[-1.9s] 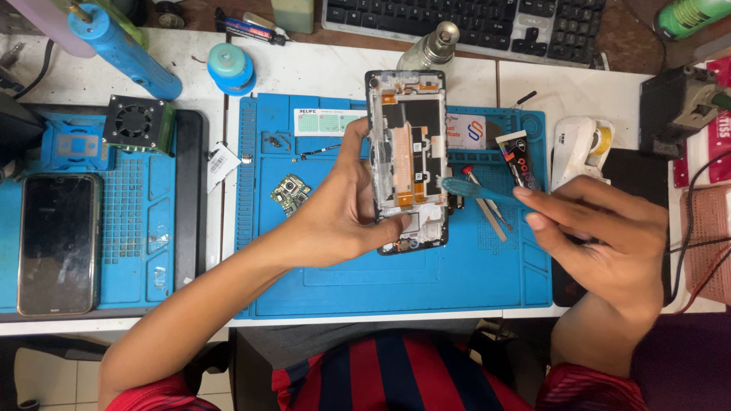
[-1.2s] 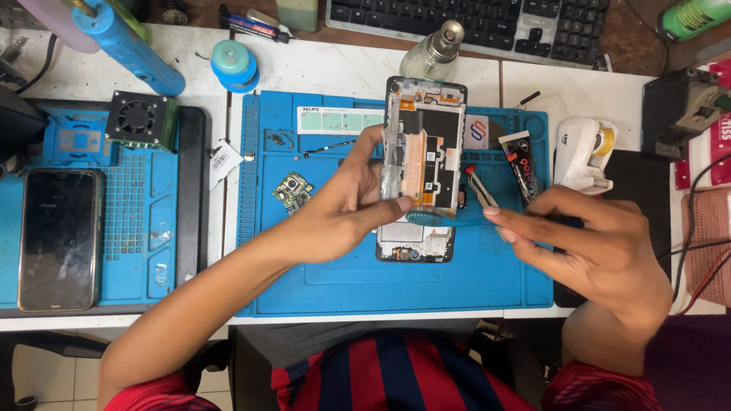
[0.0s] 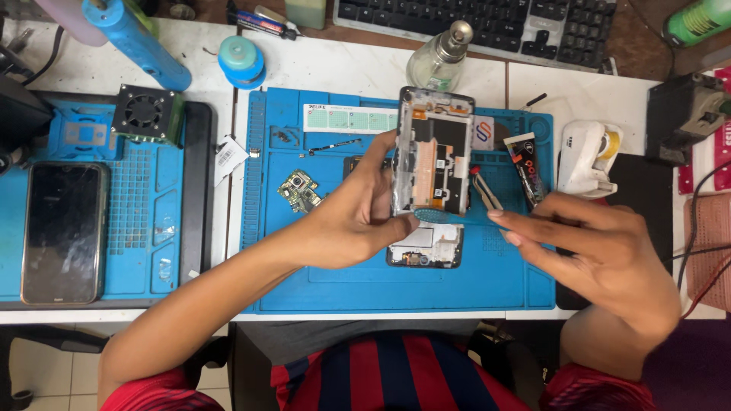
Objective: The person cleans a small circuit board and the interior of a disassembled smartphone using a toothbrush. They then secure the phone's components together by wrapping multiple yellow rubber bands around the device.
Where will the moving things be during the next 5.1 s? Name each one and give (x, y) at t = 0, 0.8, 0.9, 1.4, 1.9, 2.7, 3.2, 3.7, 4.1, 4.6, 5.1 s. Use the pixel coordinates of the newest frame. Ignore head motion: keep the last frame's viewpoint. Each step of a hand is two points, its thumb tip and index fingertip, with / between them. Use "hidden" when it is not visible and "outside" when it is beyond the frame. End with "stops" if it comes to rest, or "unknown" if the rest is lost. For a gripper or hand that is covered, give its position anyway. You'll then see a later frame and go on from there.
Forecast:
smartphone screen and frame assembly: (431, 177) (437, 187) (429, 184) (432, 180) (437, 218) (425, 237) (428, 241) (424, 230) (423, 231) (427, 235) (434, 234)
blue toothbrush: (503, 224) (494, 227) (498, 222) (559, 174) (525, 165) (515, 202) (525, 166) (523, 158) (520, 156) (524, 143) (515, 229)
left hand: (414, 225)/(412, 133) (414, 236)/(417, 141) (412, 230)/(413, 141) (418, 223)/(419, 139) (438, 204)/(443, 149) (434, 218)/(428, 200) (432, 202)/(441, 201) (427, 195)/(441, 200) (427, 191)/(441, 195) (435, 198)/(455, 173) (434, 212)/(445, 177)
right hand: (507, 243)/(491, 213) (511, 253)/(490, 221) (518, 244)/(501, 214) (558, 188)/(569, 157) (505, 193)/(515, 161) (481, 216)/(489, 202) (477, 200)/(479, 192) (475, 196)/(477, 188) (473, 196)/(475, 188) (477, 190)/(477, 182) (518, 241)/(516, 223)

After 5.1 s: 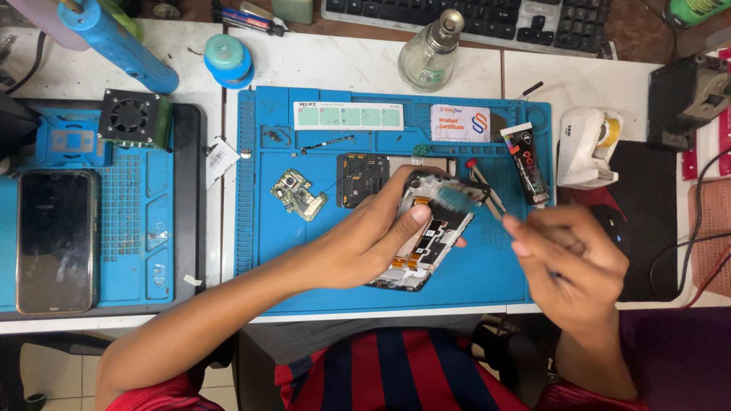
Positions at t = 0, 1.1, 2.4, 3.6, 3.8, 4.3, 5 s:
smartphone screen and frame assembly: (426, 231) (422, 237) (424, 242) (430, 214) (430, 212) (460, 174) (386, 218)
blue toothbrush: (508, 223) (494, 228) (491, 230) (525, 121) (522, 127) (612, 159) (517, 319)
left hand: (425, 209)/(436, 172) (417, 216)/(431, 192) (417, 226)/(435, 200) (405, 216)/(430, 197) (409, 218)/(416, 180) (357, 179)/(377, 149) (301, 184)/(420, 156)
right hand: (513, 235)/(509, 217) (513, 247)/(496, 221) (511, 251)/(497, 227) (482, 179)/(491, 176) (479, 179)/(490, 179) (528, 186)/(537, 179) (434, 264)/(446, 269)

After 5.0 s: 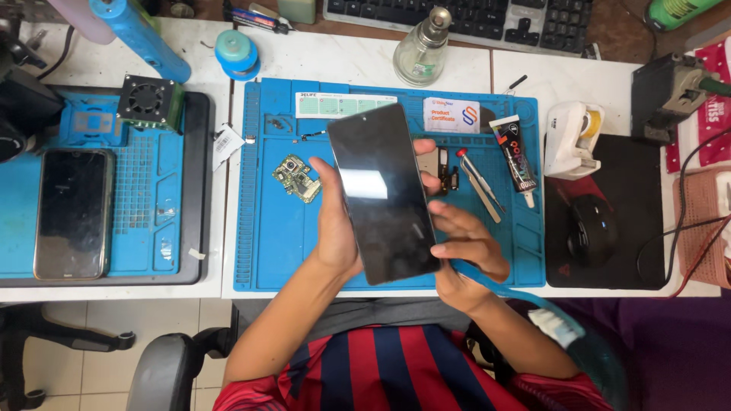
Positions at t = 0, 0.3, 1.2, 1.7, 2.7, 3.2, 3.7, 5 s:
smartphone screen and frame assembly: (384, 194) (371, 190) (398, 220) (422, 254) (430, 253) (549, 315) outside outside
blue toothbrush: (508, 293) (510, 236) (495, 194) (485, 167) stops
left hand: (307, 155)/(415, 135) (305, 151)/(398, 129) (349, 213)/(411, 148) (393, 246)/(418, 189) (417, 211)/(417, 198) (509, 275)/(576, 315) (638, 368)/outside outside
right hand: (430, 242)/(440, 244) (441, 236)/(441, 217) (442, 236)/(443, 221) (468, 232)/(487, 205) (458, 228)/(463, 212) (619, 279)/(606, 268) outside unknown

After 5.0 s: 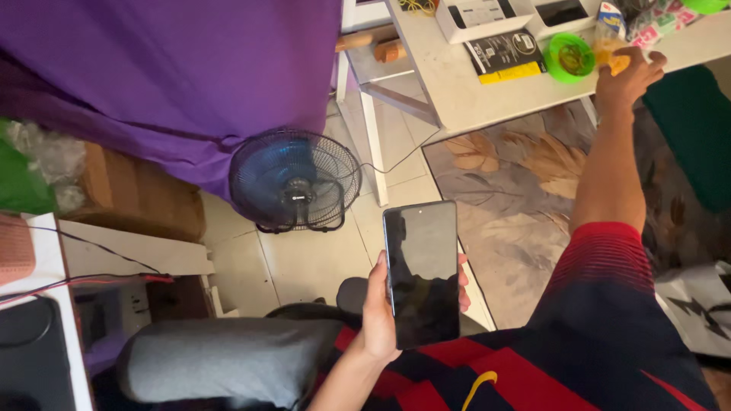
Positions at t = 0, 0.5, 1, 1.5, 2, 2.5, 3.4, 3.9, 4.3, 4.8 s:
smartphone screen and frame assembly: (421, 274) (407, 269) (335, 285) (158, 367) outside outside outside outside outside outside
plastic bag of yellow rubber bands: (612, 48) (666, 62) (480, 72) (67, 93) outside outside outside outside outside outside
left hand: (381, 251)/(460, 258) (367, 244)/(445, 253) (281, 263)/(374, 258) (64, 382)/(194, 308) outside outside outside outside outside outside
right hand: (606, 56)/(635, 26) (689, 46)/(697, 39) (578, 66)/(591, 55) (176, 90)/(173, 74) (64, 141)/outside outside outside outside outside outside

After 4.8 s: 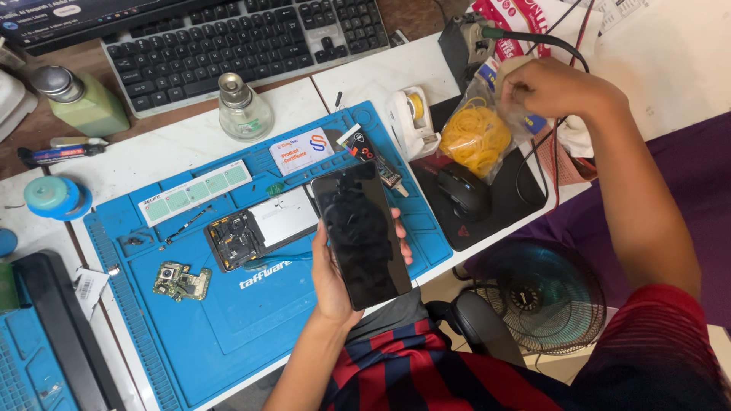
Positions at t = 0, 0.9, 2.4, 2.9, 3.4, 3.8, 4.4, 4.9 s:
plastic bag of yellow rubber bands: (482, 129) (482, 135) (479, 133) (477, 143) (482, 141) stops
right hand: (514, 96)/(506, 100) (502, 122)/(491, 114) (506, 117)/(496, 109) (491, 133)/(489, 125) (499, 124)/(485, 114) (495, 134)/(492, 122) (514, 123)/(513, 112) (517, 104)/(513, 92)

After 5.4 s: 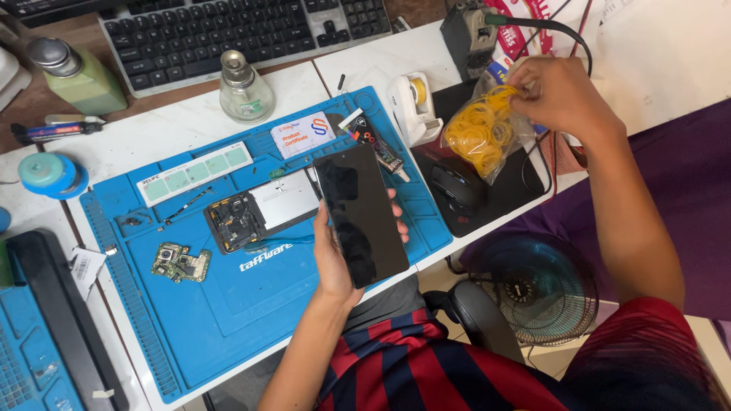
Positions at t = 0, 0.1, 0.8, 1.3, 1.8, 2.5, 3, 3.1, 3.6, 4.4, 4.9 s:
smartphone screen and frame assembly: (361, 215) (361, 215) (361, 218) (331, 240) (257, 266) (278, 243) (295, 250) (305, 251) (298, 252) (270, 249) (247, 241)
small bunch of yellow rubber bands: (506, 95) (505, 97) (543, 82) (473, 91) (297, 138) (279, 146) stops
single yellow rubber band: hidden hidden hidden hidden hidden (308, 164) (293, 196) (291, 203) (308, 234) (302, 233) (268, 226)
left hand: (322, 199)/(392, 192) (322, 199)/(392, 192) (322, 201)/(391, 193) (286, 231)/(357, 212) (206, 272)/(276, 231) (228, 246)/(299, 210) (263, 259)/(315, 237) (279, 252)/(306, 259) (277, 257)/(298, 276) (242, 256)/(285, 243) (234, 237)/(272, 224)
right hand: (515, 99)/(516, 85) (515, 97)/(514, 83) (564, 72)/(563, 70) (483, 83)/(479, 72) (302, 119)/(298, 120) (306, 153)/(289, 126) (301, 237)/(317, 90) (300, 250)/(310, 92) (310, 275)/(301, 137) (327, 300)/(306, 204) (316, 263)/(321, 191)

